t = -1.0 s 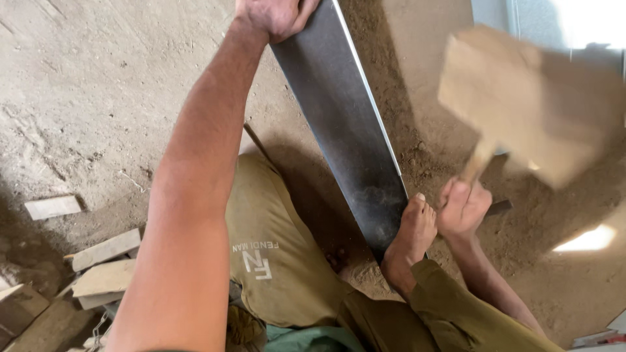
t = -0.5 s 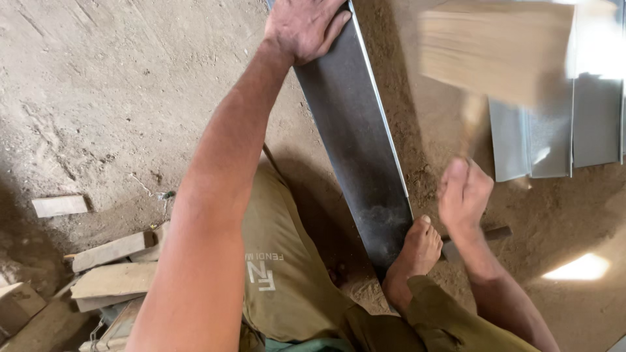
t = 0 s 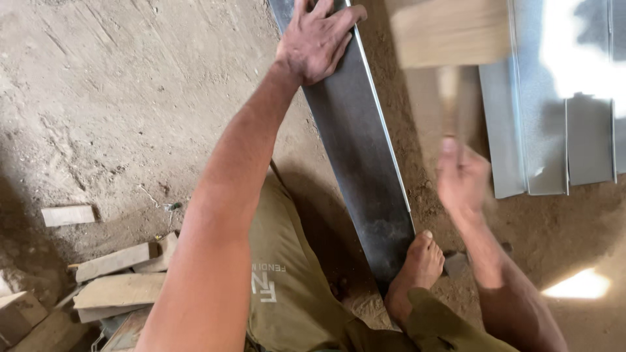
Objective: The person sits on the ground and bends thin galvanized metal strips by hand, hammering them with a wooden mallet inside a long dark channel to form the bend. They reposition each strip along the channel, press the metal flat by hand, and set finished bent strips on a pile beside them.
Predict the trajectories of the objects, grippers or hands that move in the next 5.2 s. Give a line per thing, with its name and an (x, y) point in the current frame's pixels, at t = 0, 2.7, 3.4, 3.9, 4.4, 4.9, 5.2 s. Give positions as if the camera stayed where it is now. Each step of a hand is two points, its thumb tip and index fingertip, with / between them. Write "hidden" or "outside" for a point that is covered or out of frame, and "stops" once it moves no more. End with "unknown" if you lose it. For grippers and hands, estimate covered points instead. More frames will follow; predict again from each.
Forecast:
wooden mallet: (450, 49) (425, 70) (468, 24) outside outside outside (433, 80)
galvanized metal strip: (374, 88) hidden (370, 85) (366, 85) (366, 86) (364, 77) (369, 93)
right hand: (442, 156)/(440, 178) (436, 136)/(435, 160) (452, 109)/(442, 139) (430, 71)/(423, 101) (440, 24)/(426, 66) (409, 26)/(417, 67) (444, 161)/(460, 149)

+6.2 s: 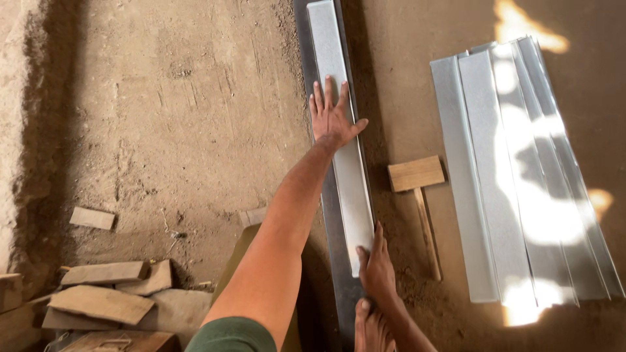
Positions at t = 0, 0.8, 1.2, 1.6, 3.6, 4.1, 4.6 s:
wooden mallet: (418, 186) (413, 132) outside outside (400, 155) (397, 190) (400, 235)
galvanized metal strip: (341, 142) (339, 111) (338, 92) (338, 92) hidden hidden (349, 188)
left hand: (367, 123)/(343, 80) (332, 14)/outside (328, 22)/outside (326, 28)/outside unknown
right hand: (359, 247)/(382, 224) (404, 158)/(413, 154) (372, 29)/(368, 32) (370, 29)/(365, 31) (400, 196)/(391, 193) (405, 237)/(396, 232) (410, 284)/(403, 276)

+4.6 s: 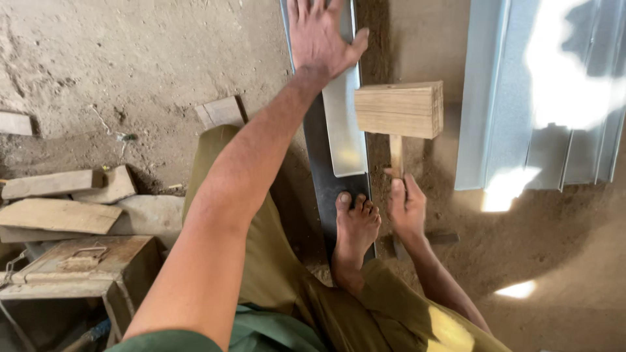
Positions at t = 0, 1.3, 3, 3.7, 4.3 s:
wooden mallet: (397, 125) (413, 178) (404, 171) stops
galvanized metal strip: (337, 64) (337, 79) (312, 77) (309, 5) (313, 19)
left hand: (363, 33)/outside (370, 154)/(356, 119) unknown
right hand: (403, 182)/(395, 172) (413, 222)/(425, 211) (404, 197)/(430, 179) (343, 180)/(345, 172) (346, 205)/(345, 191)

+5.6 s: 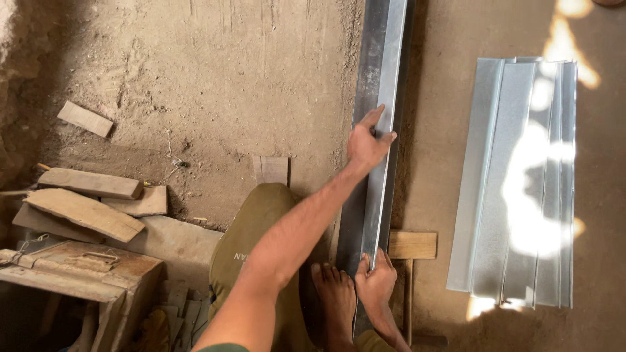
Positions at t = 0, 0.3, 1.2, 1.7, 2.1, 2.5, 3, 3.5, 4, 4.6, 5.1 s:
galvanized metal strip: (385, 122) (387, 118) (413, 306) (457, 247) (534, 349) (488, 292) outside outside stops
thin metal rod: hidden hidden (404, 122) (380, 129) (358, 136) (348, 86) (379, 124) (407, 160) (397, 159) (368, 153) (375, 166)
galvanized metal strip: (474, 171) (474, 171) (474, 171) (474, 171) (474, 171) (474, 171) (474, 171) (474, 171) (470, 158) (367, 112) (366, 110)
left hand: (397, 138)/(382, 105) (392, 134)/(386, 106) (404, 103)/(411, 117) unknown
right hand: (366, 256)/(368, 256) (364, 258)/(366, 258) (320, 276)/(320, 262) (470, 310)/(477, 304) outside outside outside (501, 243)/(518, 241) (475, 235)/(500, 220) (376, 257)/(385, 245) (333, 282)/(332, 266)

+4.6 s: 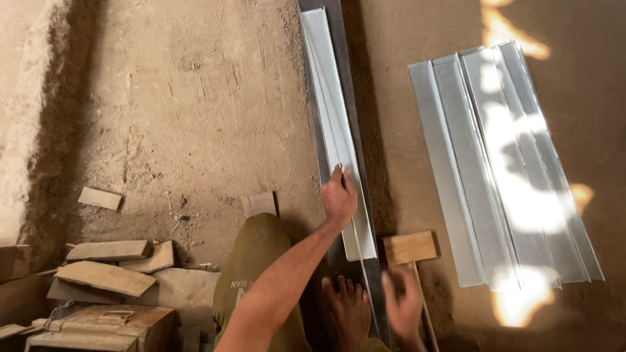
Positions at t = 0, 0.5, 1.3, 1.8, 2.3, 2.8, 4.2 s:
wooden mallet: (411, 257) (411, 257) (413, 258) (402, 60) (355, 4) (355, 27) (356, 7)
thin metal rod: (340, 166) (351, 177) (355, 160) (357, 146) (353, 137) stops
left hand: (346, 174)/(339, 168) (365, 176)/(345, 163) (351, 108)/(341, 89) (346, 102)/(343, 80) stops
right hand: (372, 264)/(378, 250) (338, 300)/(334, 284) (406, 292)/(421, 290) (397, 119)/(392, 116) (361, 38)/(364, 26) (369, 74)/(375, 58) (363, 53)/(371, 39)

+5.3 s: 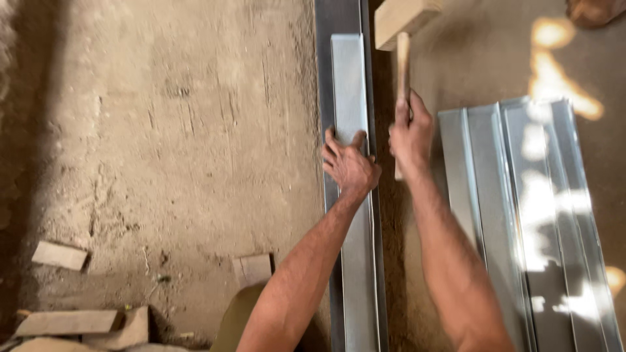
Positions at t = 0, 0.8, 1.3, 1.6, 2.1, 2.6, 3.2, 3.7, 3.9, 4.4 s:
wooden mallet: (404, 34) (404, 36) (413, 79) (389, 80) (402, 88) (426, 107) (404, 171) (393, 186) (391, 172) (397, 189)
thin metal rod: (372, 200) (373, 200) (373, 204) (374, 204) (374, 207) (373, 206) (373, 205) (374, 210) stops
left hand: (369, 166)/(362, 135) (370, 165)/(363, 134) (369, 189)/(365, 166) (370, 189)/(366, 165) (371, 202)/(365, 174) (371, 225)/(366, 195) (373, 239)/(368, 208) (373, 251)/(369, 222) (373, 263)/(369, 233) (374, 271)/(369, 240)
right hand: (398, 111)/(401, 97) (396, 127)/(403, 110) (401, 165)/(408, 149) (399, 157)/(407, 143) (401, 177)/(400, 167) (409, 203)/(406, 189) (412, 240)/(410, 224) (404, 259)/(400, 245) (406, 252)/(402, 237) (403, 271)/(398, 262)

